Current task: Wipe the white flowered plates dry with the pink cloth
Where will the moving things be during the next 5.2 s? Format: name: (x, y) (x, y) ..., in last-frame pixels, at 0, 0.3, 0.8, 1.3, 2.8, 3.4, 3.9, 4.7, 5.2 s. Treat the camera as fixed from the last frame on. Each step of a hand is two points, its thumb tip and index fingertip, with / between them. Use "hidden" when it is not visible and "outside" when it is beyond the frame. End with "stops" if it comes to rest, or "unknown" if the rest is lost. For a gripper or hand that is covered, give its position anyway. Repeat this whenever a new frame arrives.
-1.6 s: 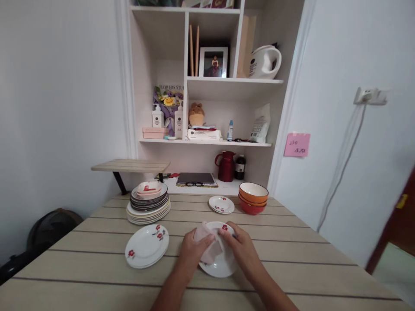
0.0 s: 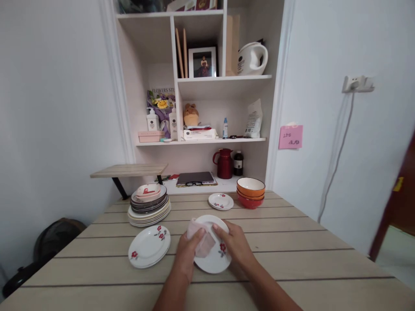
white plate with red flowers: (212, 244) (212, 234) (209, 232) (219, 249) (219, 247) (214, 241) (211, 233) (219, 242) (215, 236)
pink cloth: (200, 237) (200, 235) (198, 235) (205, 244) (208, 245) (203, 238) (201, 238) (208, 242) (205, 239)
left hand: (206, 229)/(206, 226) (205, 228)/(205, 226) (202, 228)/(202, 225) (210, 235)/(210, 235) (214, 237)/(213, 239) (207, 229)/(205, 231) (206, 230)/(203, 228) (210, 233)/(210, 234) (207, 232)/(207, 231)
right hand: (214, 225)/(214, 234) (219, 220)/(214, 223) (218, 220)/(216, 224) (221, 224)/(219, 234) (220, 227)/(218, 229) (222, 220)/(219, 220) (219, 223)/(216, 218) (222, 224)/(221, 224) (220, 224)/(219, 217)

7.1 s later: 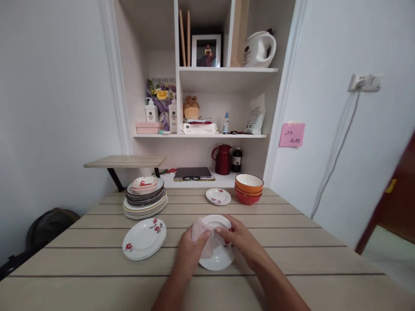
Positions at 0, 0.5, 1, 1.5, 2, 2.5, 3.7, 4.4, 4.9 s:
white plate with red flowers: (216, 243) (213, 233) (211, 230) (215, 237) (211, 231) (209, 229) (214, 235) (219, 248) (215, 237)
left hand: (210, 231)/(206, 227) (206, 226)/(204, 226) (205, 226)/(202, 225) (210, 234)/(208, 226) (205, 225)/(203, 222) (202, 225)/(202, 223) (208, 228)/(207, 226) (214, 236)/(211, 233) (207, 227)/(206, 225)
right hand: (217, 227)/(216, 226) (219, 220)/(218, 217) (217, 222)/(214, 216) (219, 228)/(218, 226) (220, 220)/(216, 215) (216, 222)/(214, 215) (224, 217)/(222, 221) (217, 231)/(220, 232) (221, 219)/(219, 219)

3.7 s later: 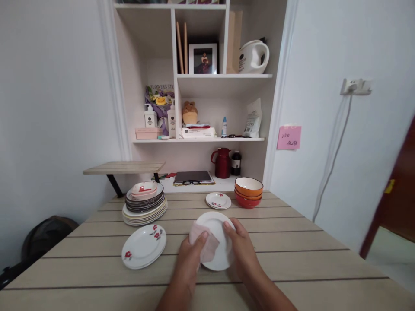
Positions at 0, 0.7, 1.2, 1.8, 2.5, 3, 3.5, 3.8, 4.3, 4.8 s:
white plate with red flowers: (215, 241) (220, 254) (216, 243) (221, 255) (217, 242) (219, 248) (222, 258) (217, 251) (216, 242) (224, 258)
pink cloth: (204, 241) (208, 246) (205, 240) (209, 248) (206, 241) (206, 245) (210, 250) (206, 244) (204, 241) (211, 250)
left hand: (208, 233)/(208, 232) (214, 242)/(212, 238) (208, 233)/(206, 231) (215, 241)/(212, 237) (209, 234)/(209, 233) (213, 240)/(210, 234) (215, 245)/(215, 242) (211, 235)/(209, 232) (208, 234)/(207, 231) (216, 244)/(215, 238)
right hand: (224, 222)/(222, 226) (217, 236)/(220, 238) (221, 225)/(219, 224) (220, 232)/(226, 235) (223, 223)/(224, 222) (221, 231)/(223, 232) (222, 240)/(222, 238) (218, 231)/(219, 228) (223, 227)/(223, 224) (224, 240)/(223, 239)

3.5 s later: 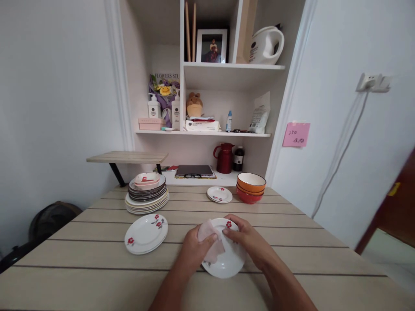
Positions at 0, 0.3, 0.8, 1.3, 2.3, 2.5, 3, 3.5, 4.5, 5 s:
white plate with red flowers: (222, 248) (218, 241) (217, 233) (224, 248) (220, 235) (218, 233) (210, 234) (209, 230) (216, 229) (217, 230)
pink cloth: (211, 240) (207, 234) (205, 231) (211, 240) (208, 233) (206, 233) (199, 228) (198, 228) (205, 231) (204, 232)
left hand: (217, 236)/(216, 233) (213, 226)/(210, 223) (210, 225)/(208, 222) (218, 235)/(216, 229) (213, 226)/(210, 224) (212, 226)/(208, 221) (204, 221)/(199, 219) (202, 220)/(198, 221) (209, 223)/(207, 222) (208, 223)/(208, 223)
right hand: (224, 231)/(224, 229) (220, 223)/(221, 220) (225, 219)/(225, 216) (226, 232)/(224, 231) (226, 222)/(224, 218) (219, 223)/(218, 219) (216, 215)/(212, 217) (217, 215)/(212, 214) (222, 213)/(220, 214) (223, 212)/(220, 211)

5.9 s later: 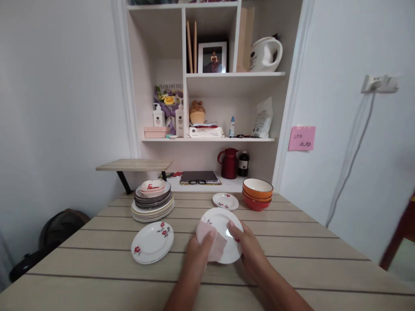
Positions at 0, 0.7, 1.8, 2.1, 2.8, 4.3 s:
white plate with red flowers: (221, 236) (227, 244) (221, 240) (225, 244) (221, 239) (215, 237)
pink cloth: (211, 239) (214, 243) (210, 241) (212, 242) (210, 239) (204, 236)
left hand: (214, 231)/(213, 231) (218, 235)/(217, 235) (215, 230)/(213, 233) (216, 233)/(216, 235) (212, 230)/(213, 232) (206, 226)/(208, 230)
right hand: (229, 222)/(223, 218) (230, 221)/(228, 224) (229, 221)/(225, 221) (228, 223)/(226, 226) (226, 222)/(221, 222) (221, 226)/(217, 229)

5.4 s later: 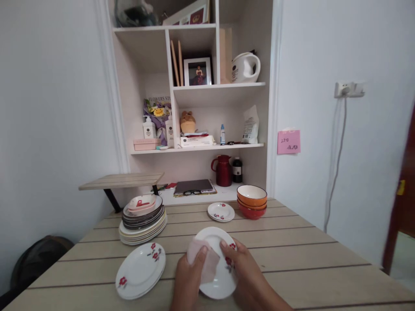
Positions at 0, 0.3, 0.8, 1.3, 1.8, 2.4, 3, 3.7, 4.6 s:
white plate with red flowers: (216, 263) (215, 259) (217, 263) (216, 265) (213, 258) (223, 274) (217, 261) (217, 259) (219, 263)
pink cloth: (203, 259) (203, 258) (202, 260) (202, 259) (201, 257) (210, 267) (206, 258) (204, 259) (207, 258)
left hand: (208, 247)/(207, 255) (210, 248)/(209, 255) (207, 250)/(206, 257) (207, 249)/(206, 258) (204, 246)/(204, 252) (216, 262)/(214, 266) (210, 248)/(210, 254) stops
right hand: (219, 241)/(216, 242) (221, 239)/(217, 242) (218, 247)/(211, 249) (218, 244)/(211, 250) (216, 242)/(211, 245) (224, 243)/(222, 246) (228, 236)/(225, 238) (227, 238)/(227, 242) (225, 238)/(223, 239)

